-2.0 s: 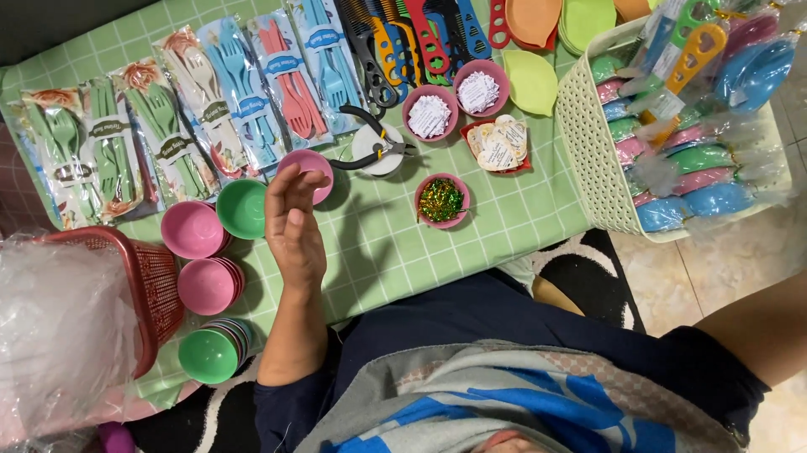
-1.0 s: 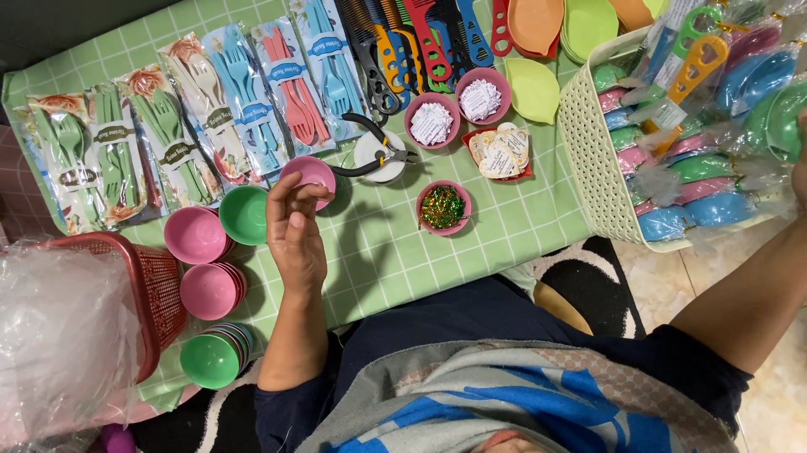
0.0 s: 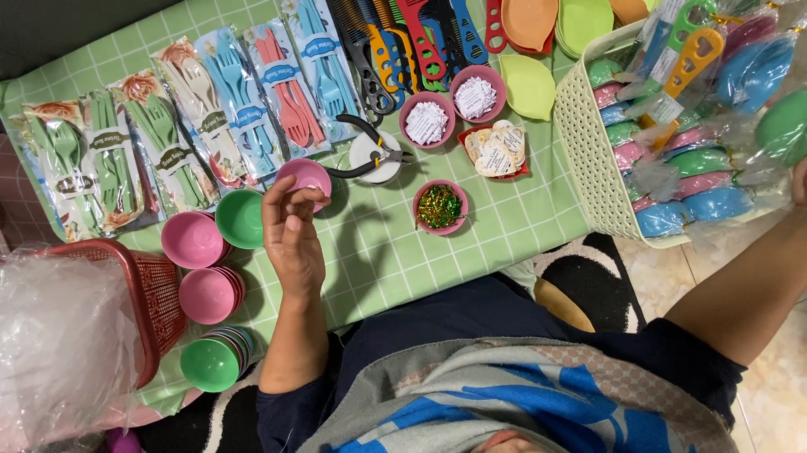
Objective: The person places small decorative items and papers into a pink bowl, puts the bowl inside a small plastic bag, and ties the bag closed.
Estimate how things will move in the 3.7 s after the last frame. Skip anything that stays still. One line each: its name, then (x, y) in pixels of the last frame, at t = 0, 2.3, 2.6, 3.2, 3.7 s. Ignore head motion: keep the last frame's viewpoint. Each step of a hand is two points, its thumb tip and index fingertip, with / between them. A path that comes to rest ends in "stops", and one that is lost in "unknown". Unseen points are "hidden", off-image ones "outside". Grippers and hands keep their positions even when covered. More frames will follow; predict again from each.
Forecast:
green bowl wrapped in clear plastic: hidden hidden (764, 118) (774, 110) (724, 128)
left hand: (290, 219)/(285, 178) (286, 227)/(282, 185) (291, 225)/(287, 186) (292, 224)/(290, 185) (290, 254)/(281, 212)

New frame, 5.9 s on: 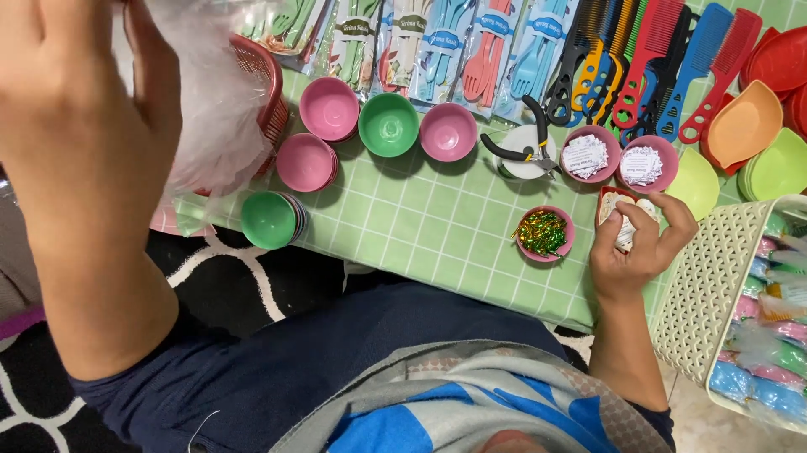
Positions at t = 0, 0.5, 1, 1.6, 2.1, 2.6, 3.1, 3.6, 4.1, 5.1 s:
small pink bowl: (448, 132) (448, 132) (448, 132) (454, 135) (481, 139) (492, 181) (514, 161) (468, 204) stops
small clear plastic bag: hidden (409, 264) (466, 253) (470, 250) (470, 250) (485, 251) (477, 249) (367, 244) hidden hidden
right hand: (623, 210)/(622, 203) (537, 156)/(548, 151) (465, 127)/(480, 110) (475, 116)/(478, 117) (511, 126)/(515, 126) (518, 169)/(521, 174) (544, 154)/(547, 159) (495, 189)/(494, 188) (486, 195)/(487, 189) (488, 192)/(487, 192)

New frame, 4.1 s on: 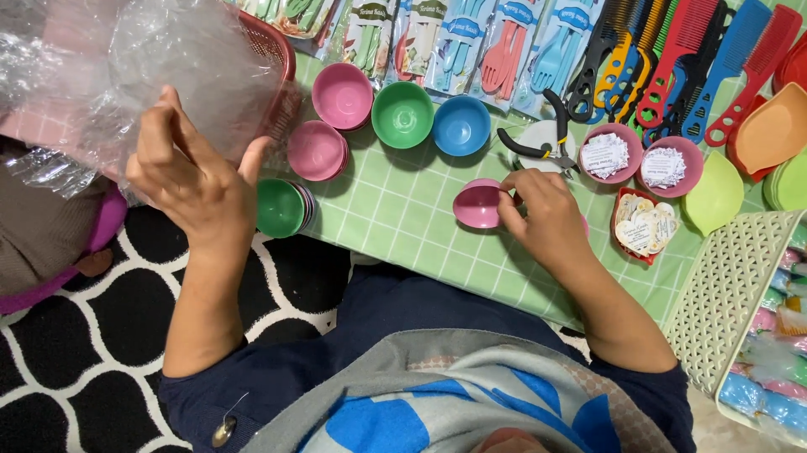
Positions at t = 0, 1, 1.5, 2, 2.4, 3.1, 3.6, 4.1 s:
small pink bowl: (480, 204) (481, 203) (481, 204) (484, 204) (484, 203) (525, 174) (537, 168) (528, 165)
small clear plastic bag: hidden hidden hidden hidden hidden (409, 251) (453, 236) (459, 239)
left hand: (275, 136)/(160, 98) (301, 133)/(254, 115) (281, 115)/(263, 145) (204, 100)/(209, 75) (164, 71)/(166, 69) (378, 170)/(385, 167) (445, 185)/(454, 173) (439, 191)/(445, 189)
right hand: (504, 194)/(506, 189) (506, 191)/(505, 191) (505, 192)/(505, 194) (507, 194)/(508, 191) (508, 194)/(508, 192) (561, 173)/(561, 172) (570, 165)/(573, 167) (559, 164)/(561, 166)

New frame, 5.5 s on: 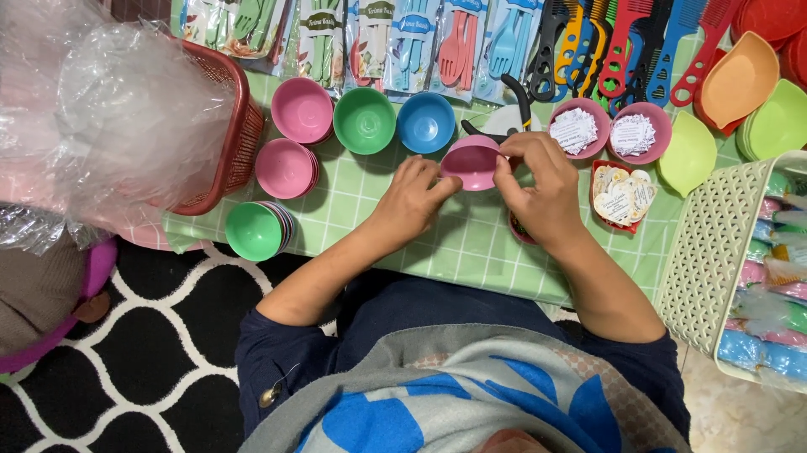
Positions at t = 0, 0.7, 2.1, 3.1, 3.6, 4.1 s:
small pink bowl: (473, 164) (457, 190) (467, 200) (474, 200) (480, 206) (480, 204)
left hand: (447, 186)/(455, 184) (448, 220)/(463, 195) (453, 194)/(471, 193) (462, 184)/(481, 178) (469, 191)/(488, 186) (469, 190)/(486, 181)
right hand: (504, 153)/(504, 153) (479, 177)/(480, 179) (479, 179)/(480, 181) (614, 206)/(636, 178) (628, 191)/(633, 186) (593, 230)/(623, 209)

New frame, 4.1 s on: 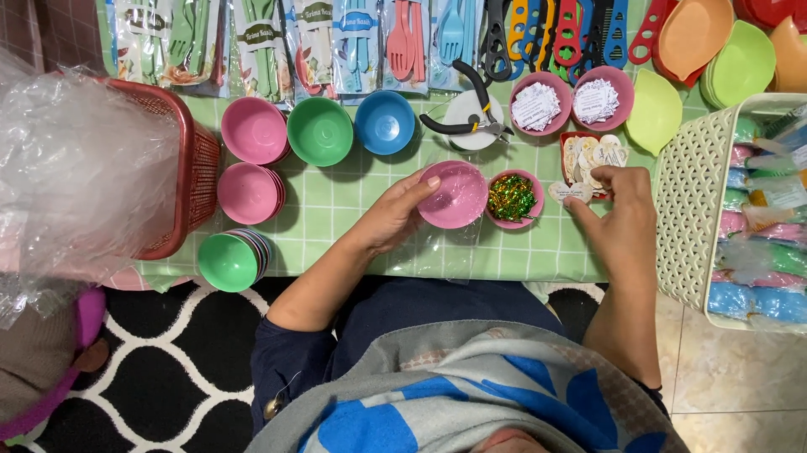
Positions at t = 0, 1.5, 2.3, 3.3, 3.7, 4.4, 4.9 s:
small pink bowl: (451, 194) (452, 197) (452, 225) (450, 215) (440, 227) (428, 236) (429, 223)
small clear plastic bag: (445, 228) (451, 231) (450, 250) (450, 221) (448, 211) (443, 218) (442, 209)
heart-shaped paper tag: (571, 193) (466, 154) (449, 213) (444, 212) (438, 222) (428, 233) (429, 225)
left hand: (437, 182)/(455, 170) (441, 187)/(458, 162) (422, 195)/(440, 189) (429, 227)/(454, 192) (426, 229)/(450, 189) (419, 238)/(440, 199) (411, 180)/(428, 172)
right hand: (570, 201)/(596, 175) (495, 144)/(498, 134) (469, 192)/(469, 192) (466, 199)/(460, 188) (468, 188)/(459, 179) (485, 182)/(458, 138) (485, 171)/(491, 126)

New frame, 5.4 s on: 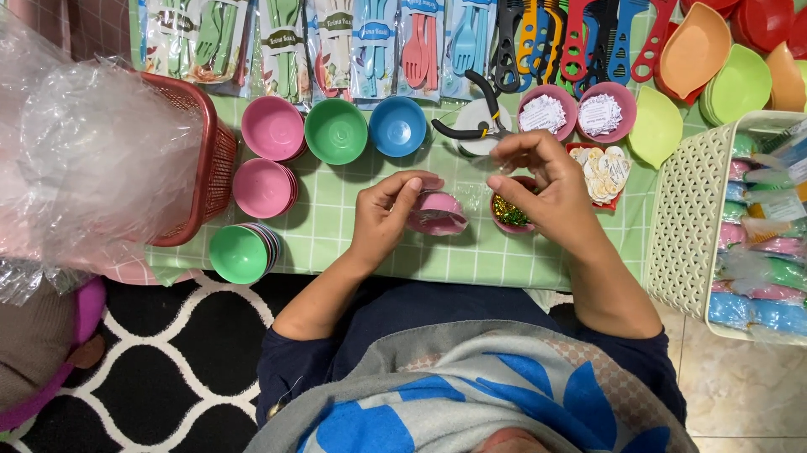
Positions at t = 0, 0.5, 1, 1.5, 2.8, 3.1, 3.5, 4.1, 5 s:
small pink bowl: (436, 214) (445, 222) (444, 217) (442, 221) (445, 211) (445, 202) (452, 192) (451, 196) (458, 199)
left hand: (419, 180)/(437, 177) (441, 193)/(455, 185) (432, 192)/(443, 176) (444, 189)/(449, 183) (444, 188)/(449, 193) (445, 196)/(436, 178) (438, 188)/(441, 183) (434, 185)/(436, 181) (447, 182)/(451, 179)
right hand: (488, 182)/(496, 154) (464, 178)/(458, 176) (469, 167)/(454, 177) (460, 169)/(458, 183) (455, 185)/(456, 188) (456, 181)/(463, 188) (454, 200)/(444, 151) (444, 198)/(449, 167) (463, 183)/(456, 178)

